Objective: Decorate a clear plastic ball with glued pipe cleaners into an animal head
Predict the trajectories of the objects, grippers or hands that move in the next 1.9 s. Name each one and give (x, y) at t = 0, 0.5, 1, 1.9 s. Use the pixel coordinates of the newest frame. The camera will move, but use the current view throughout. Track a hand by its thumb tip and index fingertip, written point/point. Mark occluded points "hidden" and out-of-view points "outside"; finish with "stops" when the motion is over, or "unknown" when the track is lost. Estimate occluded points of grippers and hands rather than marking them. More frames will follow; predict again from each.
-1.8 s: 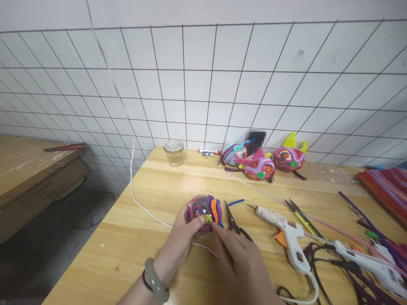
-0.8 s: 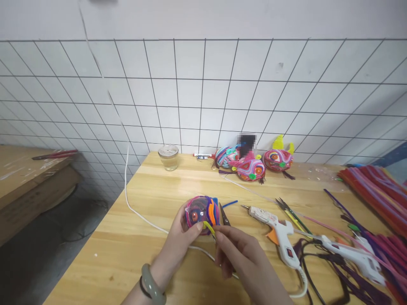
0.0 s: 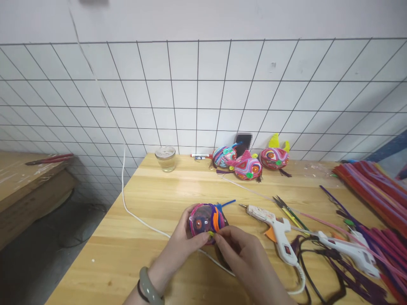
plastic ball decorated with pipe cleaners and blue ears: (206, 221) (206, 221) (204, 218) (183, 204)
yellow pipe cleaner: (211, 235) (211, 234) (210, 234) (222, 199)
left hand: (210, 233)/(203, 207) (210, 233)/(204, 207) (208, 231)/(201, 206) (175, 203)/(177, 195)
right hand: (214, 234)/(210, 244) (215, 235)/(212, 247) (213, 239)/(207, 244) (278, 231)/(282, 242)

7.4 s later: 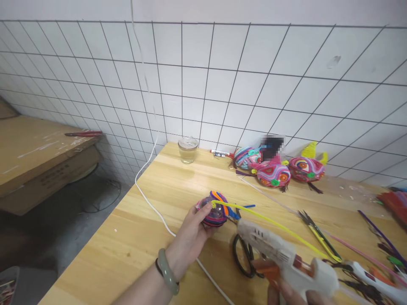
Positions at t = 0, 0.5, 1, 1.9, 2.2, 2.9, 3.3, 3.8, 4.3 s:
plastic ball decorated with pipe cleaners and blue ears: (216, 210) (214, 207) (223, 216) (228, 220) (227, 220) (226, 217) stops
yellow pipe cleaner: (273, 222) (270, 219) (269, 227) (238, 228) (236, 226) (232, 224) (231, 221) (232, 221) (236, 221)
left hand: (214, 204)/(215, 198) (212, 202)/(210, 196) (228, 219)/(221, 203) (235, 227)/(224, 205) (233, 225)/(220, 206) (230, 221)/(216, 206) (228, 218)/(214, 204) (229, 217)/(213, 197) (237, 223)/(213, 194)

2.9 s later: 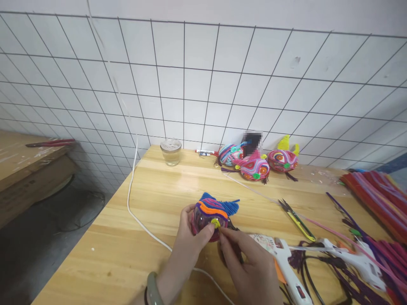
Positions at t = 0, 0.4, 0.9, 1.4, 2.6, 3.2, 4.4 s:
yellow pipe cleaner: (216, 224) (214, 221) (215, 220) (219, 220) (226, 221) (218, 226) (217, 227)
left hand: (213, 221)/(200, 207) (212, 219)/(199, 206) (212, 217)/(198, 198) (220, 223)/(198, 195) (211, 217)/(196, 197) (217, 221)/(196, 200) (203, 215)/(196, 200)
right hand: (224, 239)/(216, 232) (223, 239)/(215, 228) (223, 237)/(215, 226) (228, 231)/(219, 226) (233, 229)/(222, 224) (229, 237)/(217, 229) (228, 238)/(218, 231)

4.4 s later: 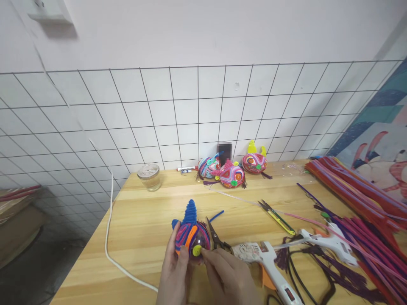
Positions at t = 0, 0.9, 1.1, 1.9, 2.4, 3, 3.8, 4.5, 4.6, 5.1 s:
left hand: (181, 240)/(179, 224) (191, 242)/(178, 226) (180, 242)/(178, 225) (182, 239)/(175, 225) (183, 240)/(175, 226) (181, 239)/(181, 226) (197, 248)/(183, 226) (193, 247)/(183, 224) (190, 246)/(184, 224) (191, 244)/(183, 226)

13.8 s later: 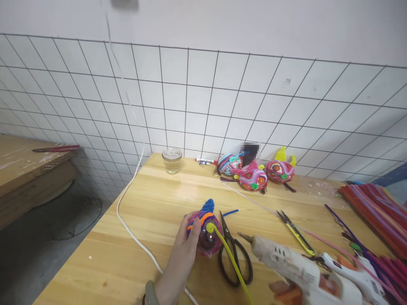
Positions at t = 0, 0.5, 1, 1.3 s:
yellow pipe cleaner: (233, 261) (238, 260) (230, 243) (224, 235)
left hand: (197, 216)/(201, 214) (196, 217)/(198, 212) (203, 220)/(200, 213) (206, 223)/(199, 215)

